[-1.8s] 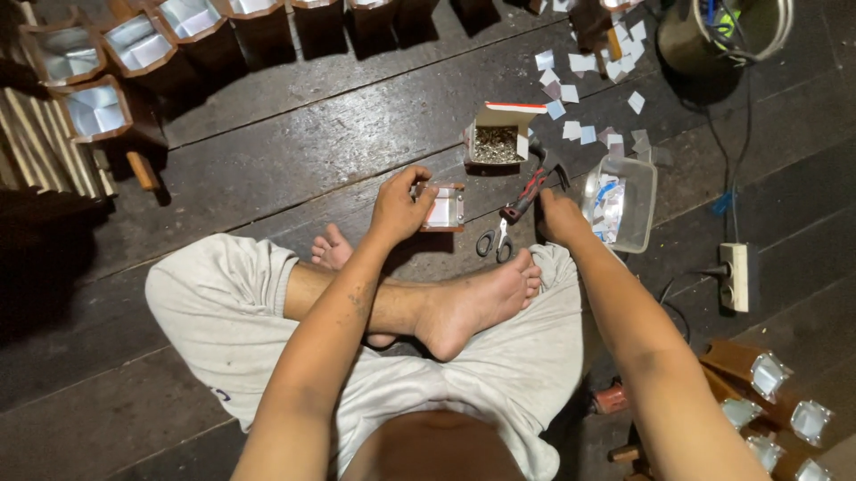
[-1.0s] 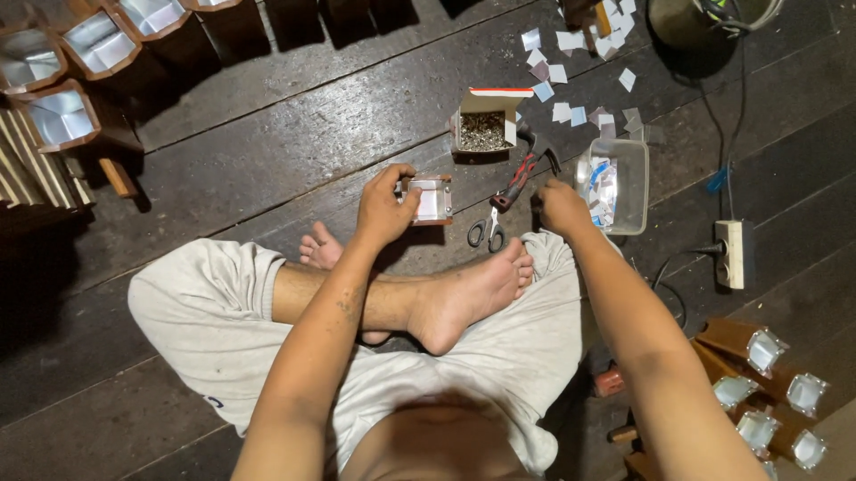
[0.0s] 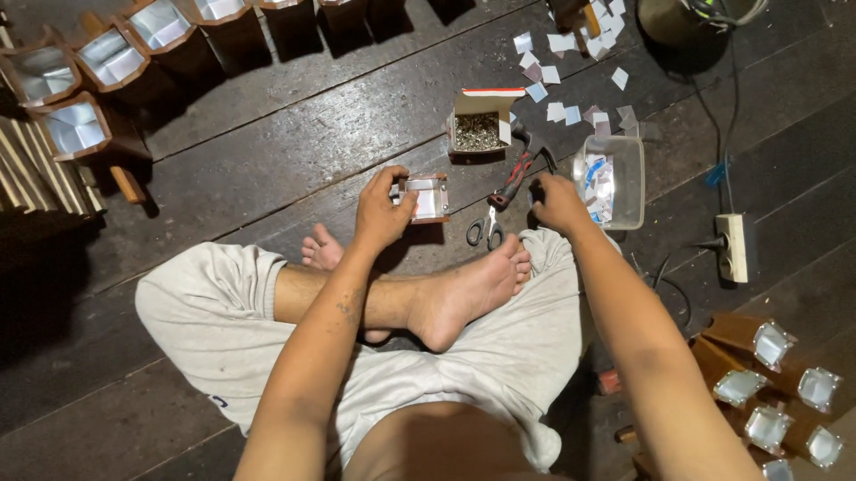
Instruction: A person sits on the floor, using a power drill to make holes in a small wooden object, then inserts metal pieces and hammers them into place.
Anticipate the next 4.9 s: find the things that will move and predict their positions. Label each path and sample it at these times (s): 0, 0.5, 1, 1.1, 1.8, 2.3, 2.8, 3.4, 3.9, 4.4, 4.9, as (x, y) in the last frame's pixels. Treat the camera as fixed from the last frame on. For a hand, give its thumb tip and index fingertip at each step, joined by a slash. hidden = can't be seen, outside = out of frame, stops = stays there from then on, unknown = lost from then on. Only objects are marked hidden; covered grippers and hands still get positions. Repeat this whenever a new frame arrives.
small wooden box with metal lining and handle: (424, 199) (426, 199) (425, 210) (423, 208) (420, 213) stops
small silver metal strip: hidden hidden (455, 190) (442, 185) (426, 186) (424, 188) (416, 189) (410, 195) (413, 195) (414, 196) (421, 189)
left hand: (414, 194)/(407, 174) (414, 194)/(407, 172) (408, 203)/(410, 184) (409, 204)/(409, 181) (416, 190)/(420, 173) (411, 195)/(416, 175) (406, 198)/(407, 182) (408, 200)/(399, 186) (408, 203)/(400, 191) (409, 203)/(400, 191) (421, 197)/(416, 186)
right hand: (535, 203)/(536, 186) (534, 206)/(532, 194) (463, 179)/(474, 164) (449, 180)/(459, 164) (429, 188)/(436, 180) (427, 195)/(430, 181) (424, 192)/(424, 183) (423, 197)/(421, 190) (424, 192)/(425, 187) stops

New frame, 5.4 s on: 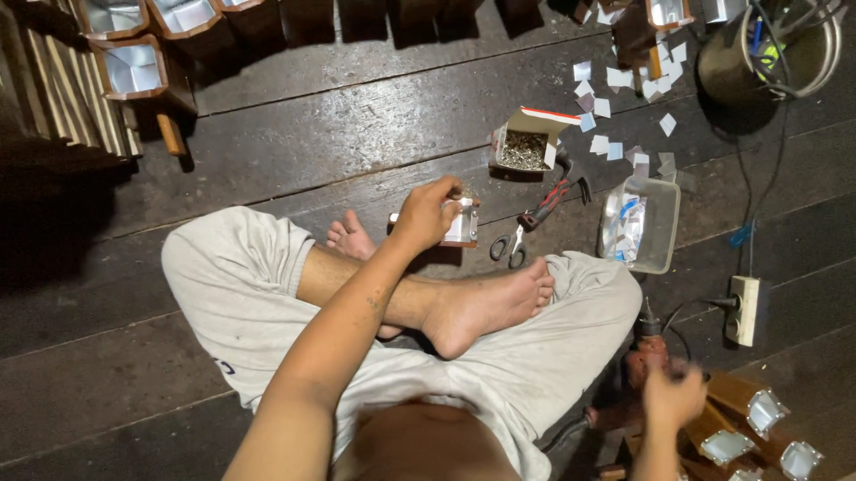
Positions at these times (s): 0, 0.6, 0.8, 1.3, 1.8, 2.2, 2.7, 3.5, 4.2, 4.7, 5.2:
red power drill: (647, 363) (652, 371) (688, 385) (638, 276) (466, 210) (463, 208) (432, 204) (423, 207) (435, 214) (434, 208) (430, 207)
right hand: (646, 352)/(669, 363) (647, 394)/(639, 389) (683, 413)/(681, 390) (682, 341)/(754, 291) (573, 267)/(602, 196) (573, 265)/(604, 196) (546, 255)/(568, 179) (537, 253)/(557, 178) (552, 262)/(586, 182) (545, 256)/(573, 182) (544, 256)/(570, 182)

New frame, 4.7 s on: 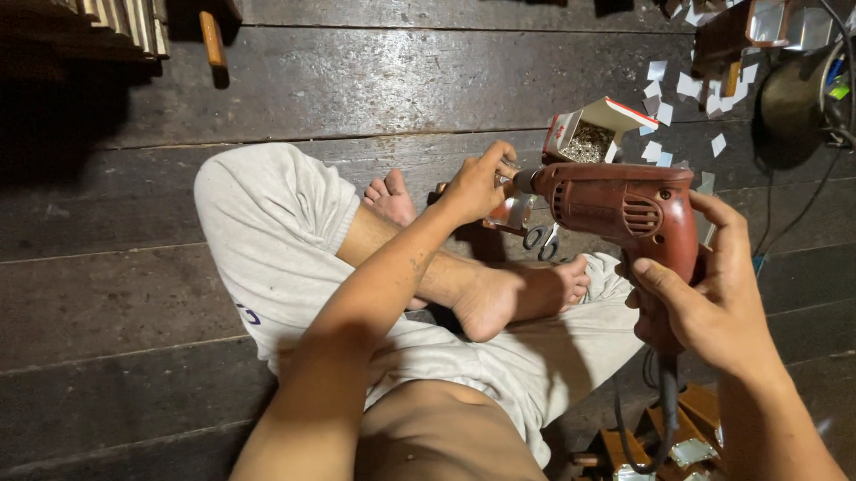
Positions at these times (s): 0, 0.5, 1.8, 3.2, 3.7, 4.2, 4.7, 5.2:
red power drill: (626, 210) (616, 207) (606, 201) (603, 189) (684, 201) (824, 403) (631, 397) (646, 418)
right hand: (645, 267)/(694, 196) (643, 267)/(691, 196) (634, 266)/(680, 199) (631, 263)/(674, 202) (632, 263)/(682, 195) (774, 434)/(791, 422) (606, 424)/(594, 407) (642, 239)/(653, 229)

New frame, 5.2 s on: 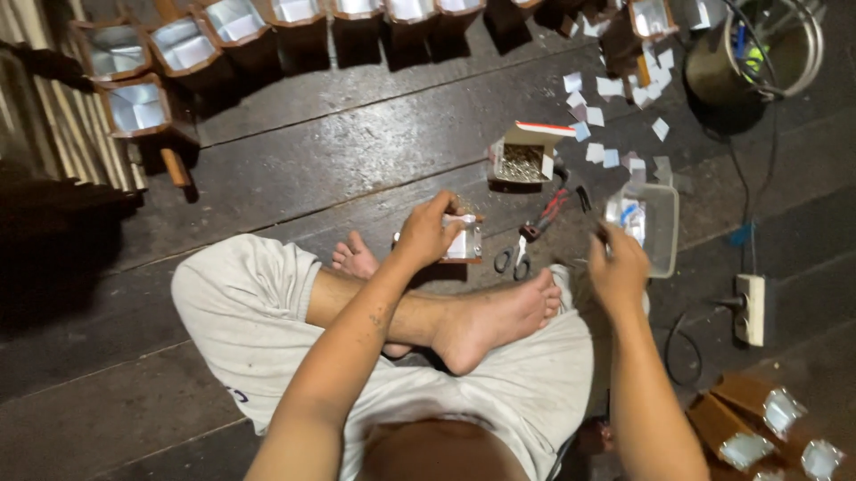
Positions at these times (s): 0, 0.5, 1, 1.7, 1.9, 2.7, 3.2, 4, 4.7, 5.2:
claw hammer with red and black handle: (552, 204) (552, 204) (552, 204) (552, 204) (552, 204) (561, 210) (518, 238) (501, 230) (526, 232) (562, 213)
small silver metal strip: (463, 219) (462, 216) (460, 215) (452, 218) (454, 216) (462, 219) (459, 218) (459, 214) (460, 219) (455, 203)
left hand: (459, 225)/(455, 209) (459, 222)/(453, 209) (457, 223)/(452, 210) (455, 226)/(451, 211) (455, 224)/(450, 210) (456, 226)/(445, 215) (456, 225)/(443, 216) (457, 223)/(443, 220) (457, 226)/(445, 217) (446, 210)/(444, 200)
right hand: (595, 236)/(601, 224) (515, 175)/(519, 162) (504, 189)/(506, 167) (469, 217)/(465, 206) (471, 218)/(466, 195) (560, 211)/(564, 209) (506, 265)/(522, 234) (498, 263)/(504, 224) (522, 250)/(535, 219) (560, 221)/(575, 205)

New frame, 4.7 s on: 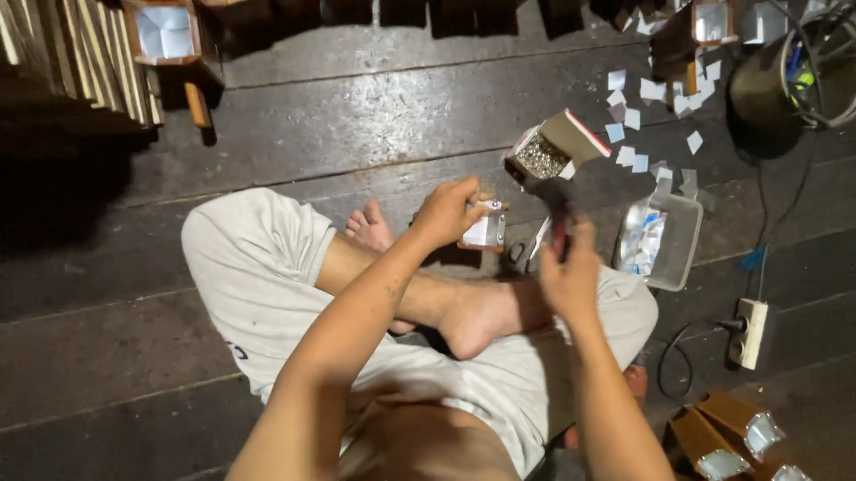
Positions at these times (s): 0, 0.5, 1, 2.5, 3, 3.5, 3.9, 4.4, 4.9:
small wooden box with metal lining and handle: (483, 224) (483, 208) (487, 204) (483, 209) (483, 204) (486, 208) (480, 213) (482, 205) (480, 216)
claw hammer with red and black handle: (558, 227) (587, 215) hidden (581, 220) (580, 217) (599, 216) (516, 213) (511, 211) (510, 219)
small silver metal strip: (490, 204) (487, 187) (489, 184) (477, 183) (485, 184) (487, 186) hidden hidden hidden
left hand: (484, 211)/(475, 200) (475, 192)/(476, 182) (479, 190)/(474, 176) (475, 189)/(465, 176) (475, 190)/(465, 178) stops
right hand: (548, 246)/(567, 216) (583, 222)/(599, 208) (544, 164)/(541, 154) (479, 181)/(488, 170) (558, 230)/(585, 228) (565, 240)/(596, 220) (496, 237)/(517, 208) (495, 243)/(514, 215) (495, 242)/(509, 213)

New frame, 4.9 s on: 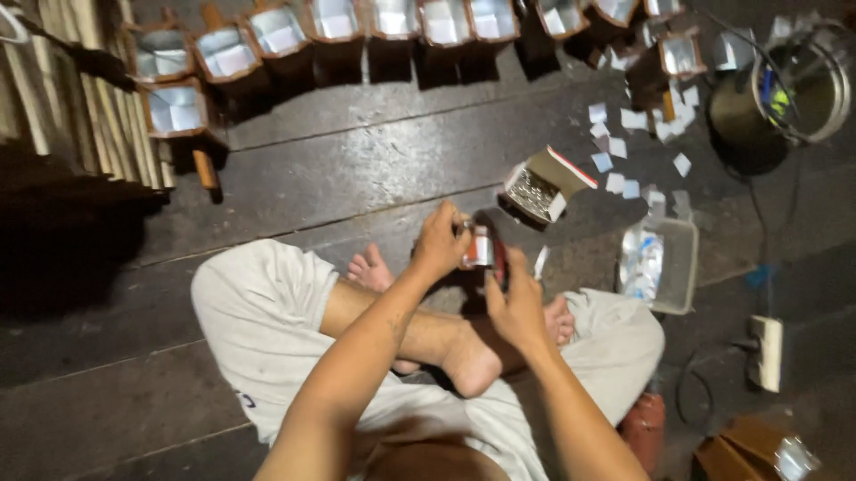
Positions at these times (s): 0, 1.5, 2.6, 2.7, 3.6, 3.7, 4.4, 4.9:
claw hammer with red and black handle: (499, 254) hidden (586, 240) stops
small silver metal strip: hidden hidden hidden (649, 253) (558, 239) (511, 245) (482, 236) (482, 235)
left hand: (468, 225)/(458, 219) (466, 228)/(461, 212) (474, 235)/(473, 226) (473, 242)/(470, 221) (477, 246)/(473, 208) (477, 247)/(470, 206) (477, 243)/(483, 218) (476, 242)/(483, 218)
right hand: (491, 273)/(503, 245) (556, 193)/(553, 181) (640, 257)/(645, 252) (646, 253)/(651, 252) (572, 242)/(573, 234) (519, 244)/(518, 240) (492, 241)/(496, 230) (492, 239)/(493, 218)

